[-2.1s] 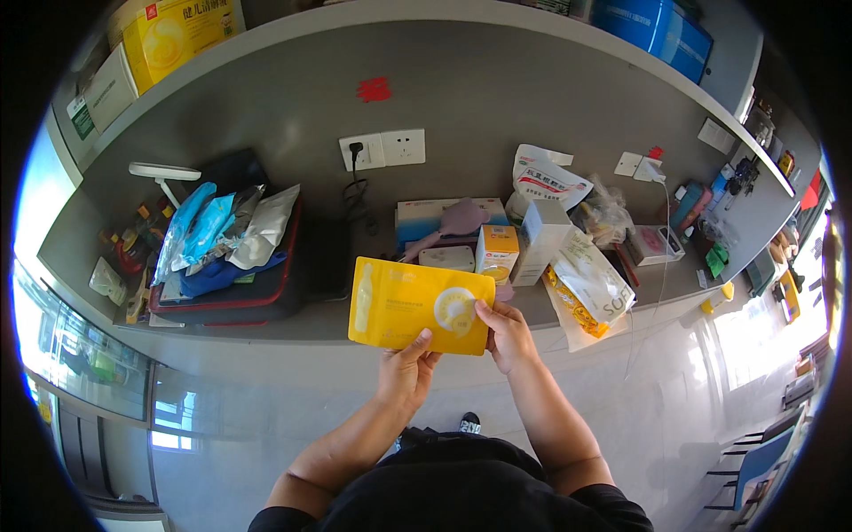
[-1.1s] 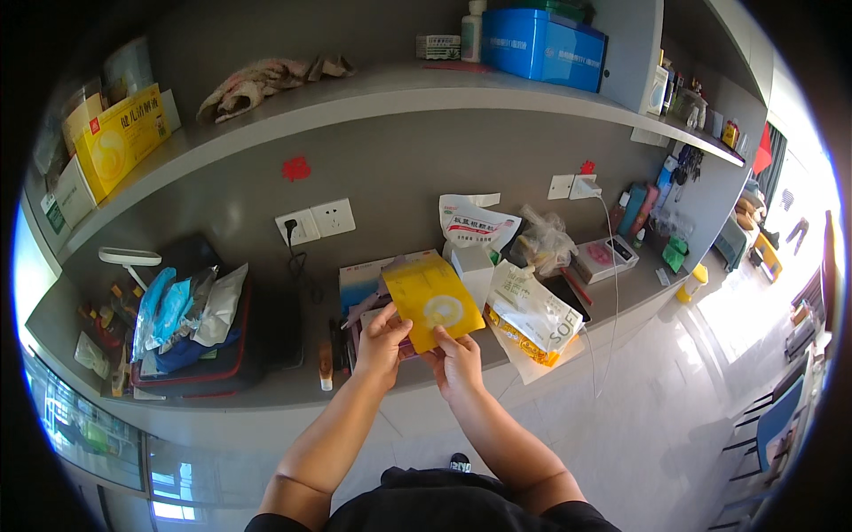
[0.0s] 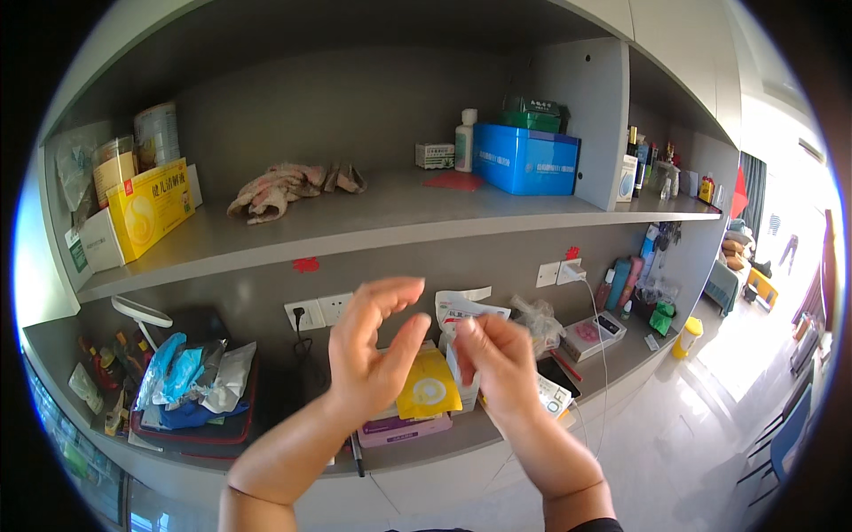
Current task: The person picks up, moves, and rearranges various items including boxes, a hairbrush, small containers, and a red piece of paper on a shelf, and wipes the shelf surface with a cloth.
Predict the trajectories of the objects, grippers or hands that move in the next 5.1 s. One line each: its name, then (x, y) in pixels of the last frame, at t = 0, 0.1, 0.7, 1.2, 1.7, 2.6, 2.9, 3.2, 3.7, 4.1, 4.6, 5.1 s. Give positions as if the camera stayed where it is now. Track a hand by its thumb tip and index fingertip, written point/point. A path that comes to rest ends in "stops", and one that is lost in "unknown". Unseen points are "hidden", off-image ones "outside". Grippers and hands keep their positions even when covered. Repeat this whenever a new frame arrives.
dark green box: (535, 114) (535, 114) (517, 113) (519, 101) (429, 287) (394, 443) (393, 446) (391, 444) (397, 448) (404, 457) (401, 457) (397, 441)
left hand: (421, 321)/(416, 290) (429, 261)/(427, 228) (486, 124)/(477, 112) (471, 111)/(447, 91) (411, 359)/(379, 223) (402, 469)/(368, 436) (403, 472)/(371, 443) (404, 470)/(369, 441) (384, 464)/(389, 441) (383, 468)/(406, 452) (392, 470)/(393, 447) (401, 468)/(383, 433)
right hand: (465, 318)/(461, 348) (480, 256)/(483, 287) (513, 108)/(548, 100) (529, 107)/(545, 80) (492, 341)/(473, 245) (418, 454)/(409, 401) (415, 461)/(409, 404) (422, 446)/(421, 416) (424, 431)/(421, 418) (423, 439)/(419, 429) (427, 453)/(425, 440) (424, 446)/(426, 434)

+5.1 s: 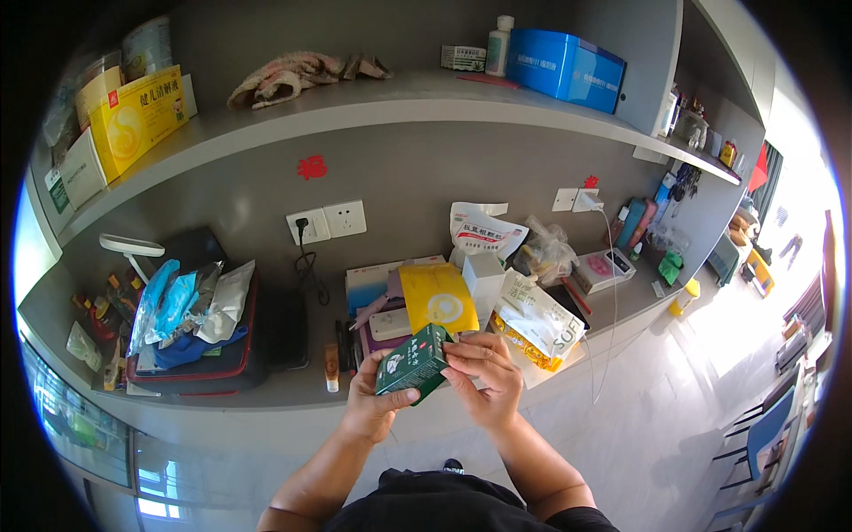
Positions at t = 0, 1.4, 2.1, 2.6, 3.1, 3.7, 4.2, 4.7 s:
dark green box: (414, 363) (383, 349) (385, 332) stops
large blue box: (564, 69) (564, 69) (564, 69) (564, 69) (567, 76) (566, 72) (551, 69) (617, 52)
left hand: (418, 394)/(397, 355) (389, 370)/(365, 339) (391, 348)/(360, 318) (531, 79)/(551, 39) (535, 57)/(560, 38) (531, 54)/(558, 32) (507, 48)/(519, 37) (579, 32)/outside
right hand: (445, 369)/(450, 354) (409, 373)/(409, 361) (398, 373)/(396, 346) (614, 98)/(618, 74) (601, 76)/(595, 50) (552, 76)/(599, 48) (534, 68)/(589, 48) (680, 75)/(715, 59)

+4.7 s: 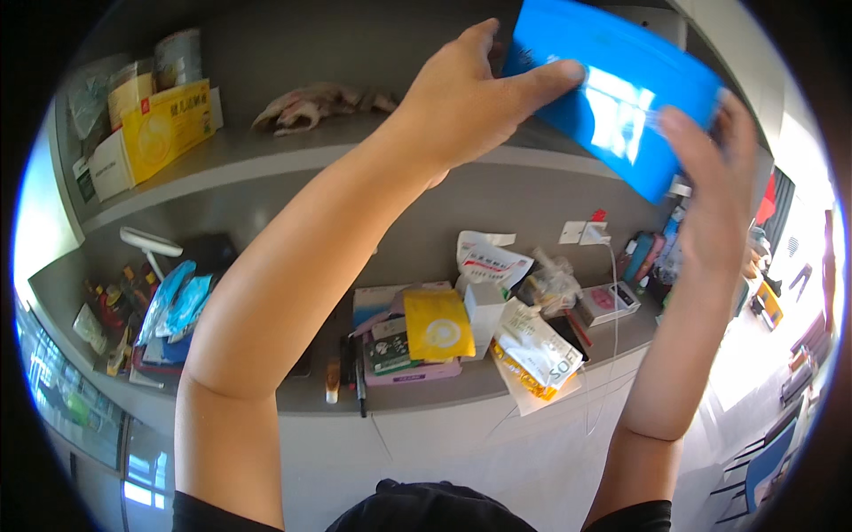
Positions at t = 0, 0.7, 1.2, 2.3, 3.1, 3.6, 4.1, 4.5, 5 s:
large blue box: (612, 93) (382, 355) (337, 373) (292, 334) stops
yellow oval lid: hidden (556, 111) (556, 111) (556, 111) (556, 111) (553, 91) (528, 47) (498, 62) (464, 80)
left hand: (571, 78)/(500, 35) (337, 373)/(322, 319) (314, 400)/(313, 393) (298, 380)/(282, 367) (506, 77)/(493, 55) (503, 89)/(488, 76) (523, 40)/(517, 29) (438, 57)/(434, 52) (454, 112)/(459, 90)
right hand: (666, 116)/(711, 94) (402, 417)/(444, 341) (327, 417)/(353, 383) (309, 375)/(318, 344) (580, 46)/(578, 22) (569, 93)/(571, 86) (553, 52)/(549, 52) (498, 86)/(514, 77) (492, 91)/(500, 83)

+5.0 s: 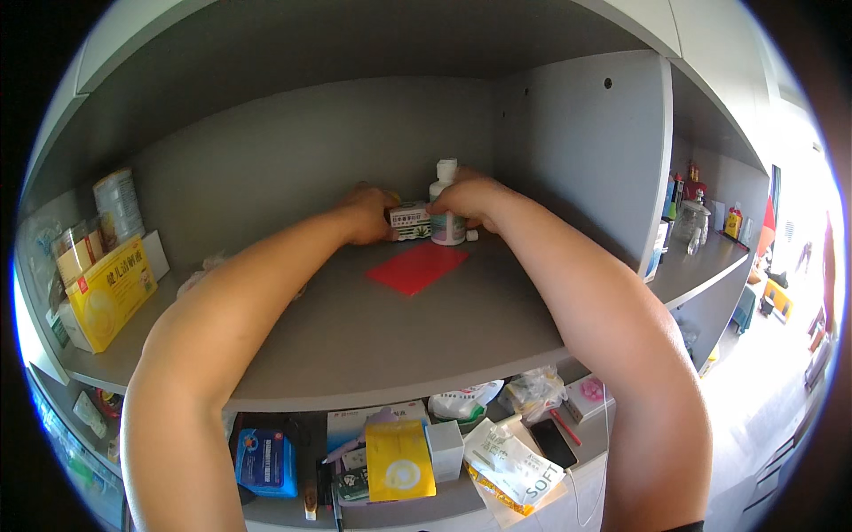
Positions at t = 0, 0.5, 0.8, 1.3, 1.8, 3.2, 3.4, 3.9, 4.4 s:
yellow oval lid: (375, 222) (352, 242) (346, 262) (172, 379) (313, 490) (394, 518) stops
small white box with round logo: (410, 222) (391, 235) (386, 240) (238, 479) (334, 521) (424, 511) stops
white bottle with teal label: (447, 206) (430, 217) (435, 209) (340, 427) (388, 510) (452, 494) stops
left hand: (390, 241)/(395, 208) (390, 264)/(398, 221) (386, 272)/(380, 221) (278, 499)/(220, 388) outside/(331, 498) (394, 529)/(379, 508) (387, 530)/(384, 519) outside/(399, 531) (404, 276)/(412, 249)
right hand: (426, 212)/(440, 193) (417, 222)/(418, 207) (415, 215)/(424, 186) (303, 463)/(345, 294) (376, 530)/(394, 486) (436, 514)/(450, 511) (435, 515)/(446, 515) (438, 517)/(442, 510) (508, 197)/(502, 180)

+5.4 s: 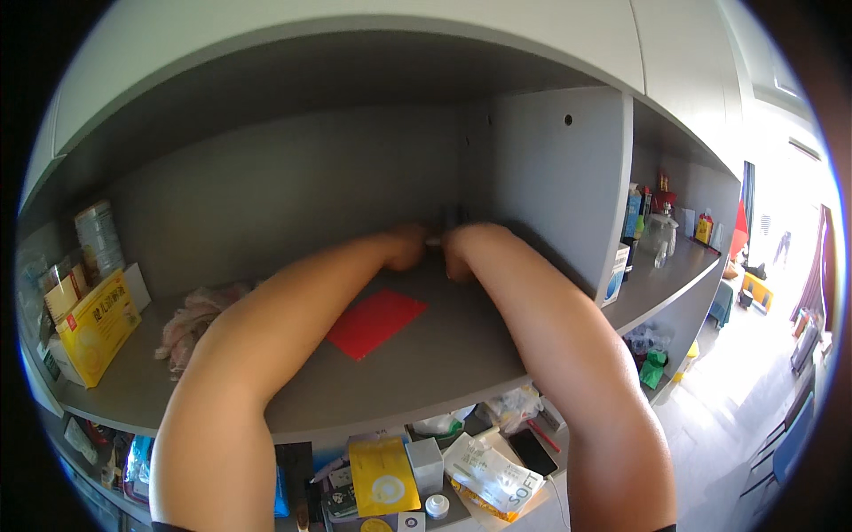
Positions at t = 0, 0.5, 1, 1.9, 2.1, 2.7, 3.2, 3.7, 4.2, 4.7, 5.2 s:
small jar with white lid: (437, 246) (441, 243) (416, 252) (321, 514) outside outside outside outside (272, 531) outside outside
translucent purple bottle: (450, 215) (444, 229) (437, 243) (344, 521) (380, 530) outside outside outside (283, 530) stops
tiny vial with white cap: (434, 242) hidden hidden (397, 509) (428, 513) hidden hidden hidden hidden outside outside
left hand: (415, 253)/(431, 241) (441, 251)/(445, 240) (418, 265)/(419, 240) outside/(320, 484) outside/(353, 520) outside/(361, 529) outside/(342, 523) outside/(326, 530) outside/(270, 523) outside outside
right hand: (468, 275)/(463, 266) (459, 229)/(455, 218) (432, 226)/(433, 211) (365, 504)/(339, 466) (395, 524)/(384, 504) outside/(397, 522) outside/(386, 523) outside/(355, 525) (287, 530)/(282, 520) (291, 529)/(288, 515) (306, 524)/(300, 521)

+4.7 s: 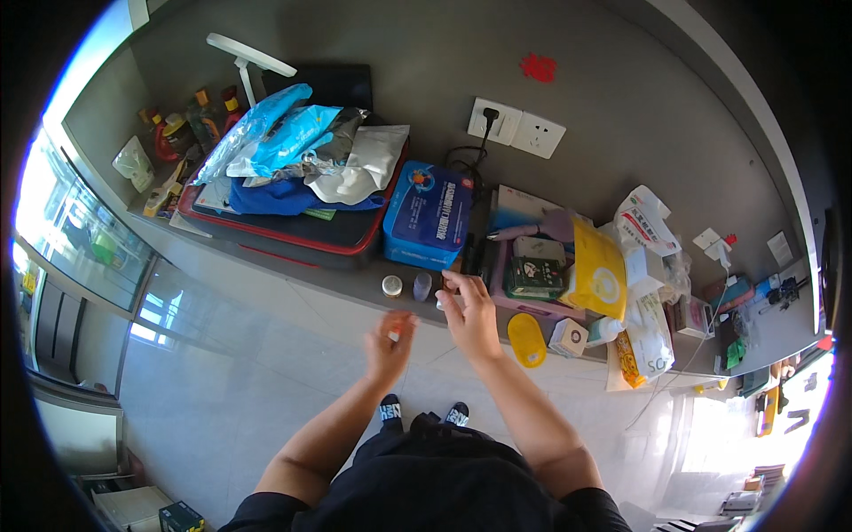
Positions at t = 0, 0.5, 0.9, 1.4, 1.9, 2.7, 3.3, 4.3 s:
small clear vial: hidden (465, 322) (465, 325) (449, 319) (444, 329) (423, 299) (442, 302) (711, 383)
tiny vial with white cap: (441, 302) (461, 316) (478, 327) (463, 325) (457, 330) (440, 297) (453, 300) (716, 376)
left hand: (417, 323)/(406, 311) (463, 335)/(467, 335) (468, 341)/(471, 338) (448, 334)/(458, 332) (446, 350)/(443, 340) (424, 310)/(414, 300) (443, 305)/(423, 303) unknown
right hand: (442, 292)/(449, 270) (471, 291)/(454, 285) (496, 286)/(461, 284) (464, 318)/(453, 322) (445, 339)/(446, 322) (432, 302)/(437, 286) (453, 303)/(459, 280) (786, 175)/(766, 143)

